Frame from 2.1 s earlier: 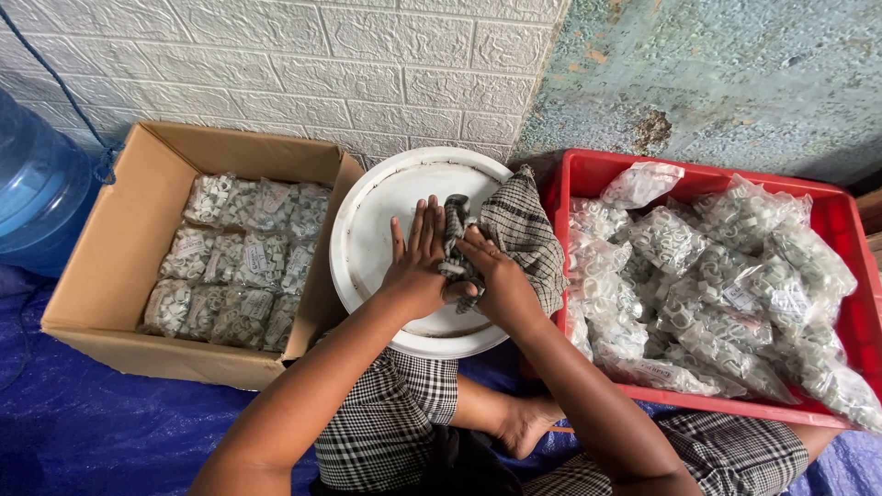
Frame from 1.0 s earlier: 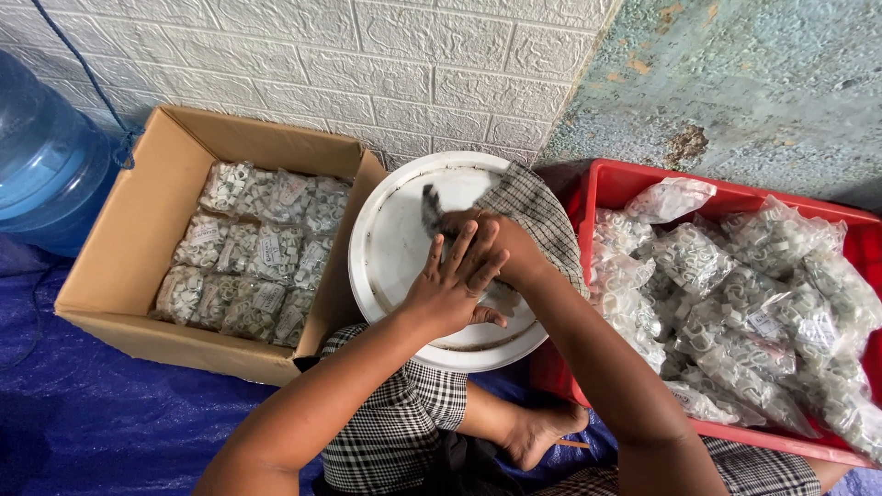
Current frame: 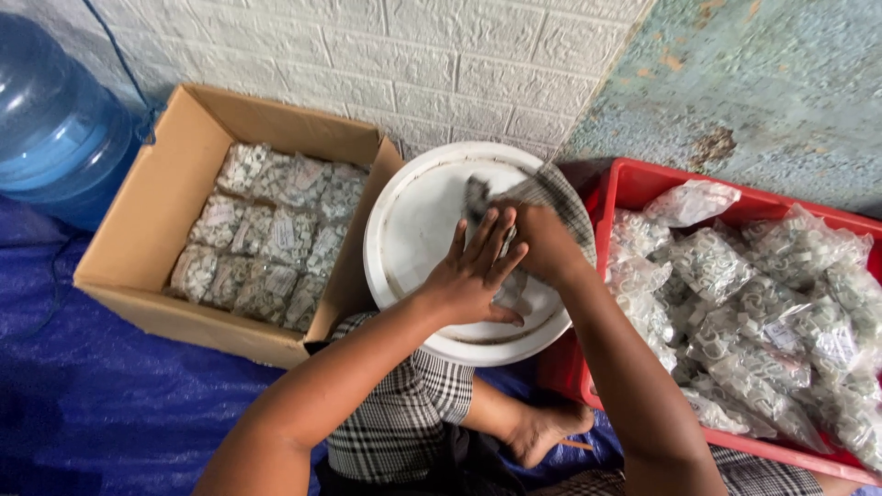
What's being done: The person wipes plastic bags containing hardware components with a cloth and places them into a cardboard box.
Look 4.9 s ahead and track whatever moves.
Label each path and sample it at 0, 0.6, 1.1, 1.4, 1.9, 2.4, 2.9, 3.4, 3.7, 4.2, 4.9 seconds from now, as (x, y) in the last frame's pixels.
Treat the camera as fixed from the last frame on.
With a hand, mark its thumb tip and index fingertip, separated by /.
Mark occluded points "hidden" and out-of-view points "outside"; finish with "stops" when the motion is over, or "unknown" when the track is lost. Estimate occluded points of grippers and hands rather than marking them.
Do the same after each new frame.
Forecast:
gray checkered cloth: (544, 209) (550, 245) (550, 250) (560, 248) (559, 247) (556, 259) (550, 254) (539, 258) (541, 260) (550, 262) (540, 262)
clear plastic bag of hardware parts: (507, 295) hidden hidden hidden hidden hidden hidden (461, 241) (456, 263) (475, 248) (495, 289)
left hand: (519, 317)/(527, 243) (518, 316)/(507, 226) (507, 304)/(505, 218) (515, 312)/(511, 216) (514, 312)/(530, 217) (518, 333)/(524, 228) (500, 265)/(501, 196) (445, 213)/(482, 205) (445, 218)/(481, 208) (450, 213)/(484, 207) (490, 264)/(504, 211)
right hand: (512, 235)/(512, 230) (525, 286)/(507, 268) (523, 305)/(506, 283) (531, 282)/(519, 251) (533, 272)/(522, 243) (529, 320)/(520, 283) (514, 312)/(500, 292) (504, 313)/(478, 307) (495, 326)/(476, 317) (511, 298)/(488, 286) (535, 286)/(530, 263)

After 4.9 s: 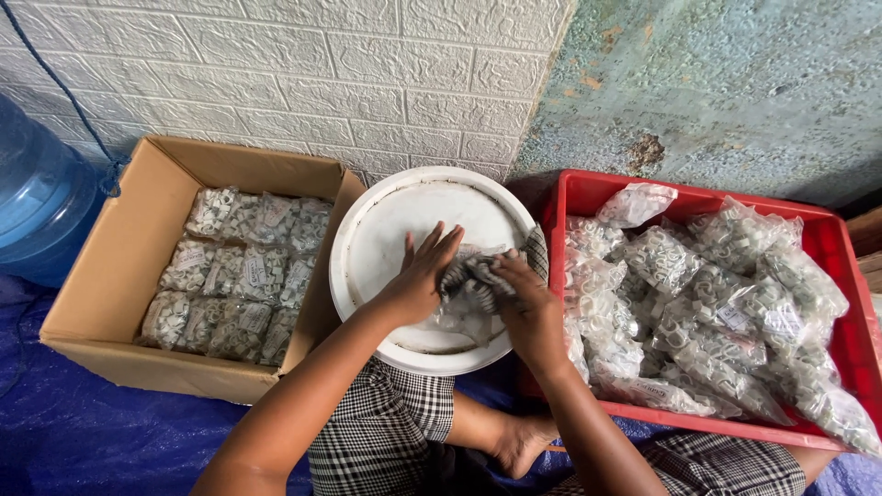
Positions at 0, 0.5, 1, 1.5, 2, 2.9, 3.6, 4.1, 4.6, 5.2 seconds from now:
gray checkered cloth: (496, 273) (501, 262) (520, 246) (512, 244) (511, 244) (505, 253) (509, 264) (512, 268) (516, 233) (511, 234)
clear plastic bag of hardware parts: (460, 303) (457, 311) (457, 300) (458, 306) (456, 311) (456, 308) (458, 313) (455, 312) (463, 284) (463, 292)
left hand: (454, 280)/(460, 229) (468, 298)/(445, 221) (478, 302)/(445, 215) (466, 291)/(457, 216) (469, 299)/(454, 220) (468, 296)/(447, 213) (474, 310)/(446, 215) (476, 285)/(445, 220) (482, 308)/(449, 229) (486, 295)/(445, 224)
right hand: (494, 296)/(486, 275) (497, 288)/(471, 254) (478, 253)/(458, 235) (467, 268)/(461, 257) (457, 263)/(460, 254) (496, 290)/(469, 258) (490, 291)/(467, 260) (480, 305)/(465, 280) (469, 239)/(453, 226) (449, 226)/(438, 224)

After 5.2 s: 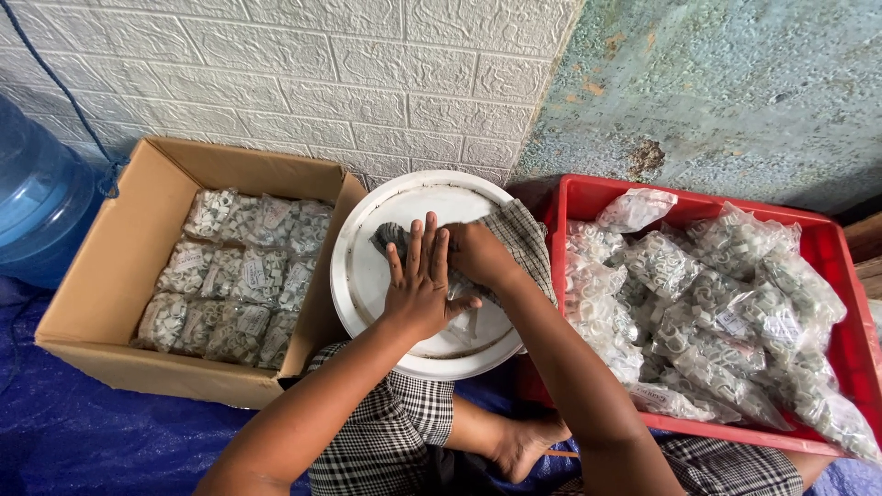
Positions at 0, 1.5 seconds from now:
gray checkered cloth: (507, 242) (494, 297)
clear plastic bag of hardware parts: (458, 298) (439, 279)
left hand: (480, 302)/(443, 230) (445, 256)/(449, 238)
right hand: (446, 232)/(436, 229) (438, 346)/(420, 348)

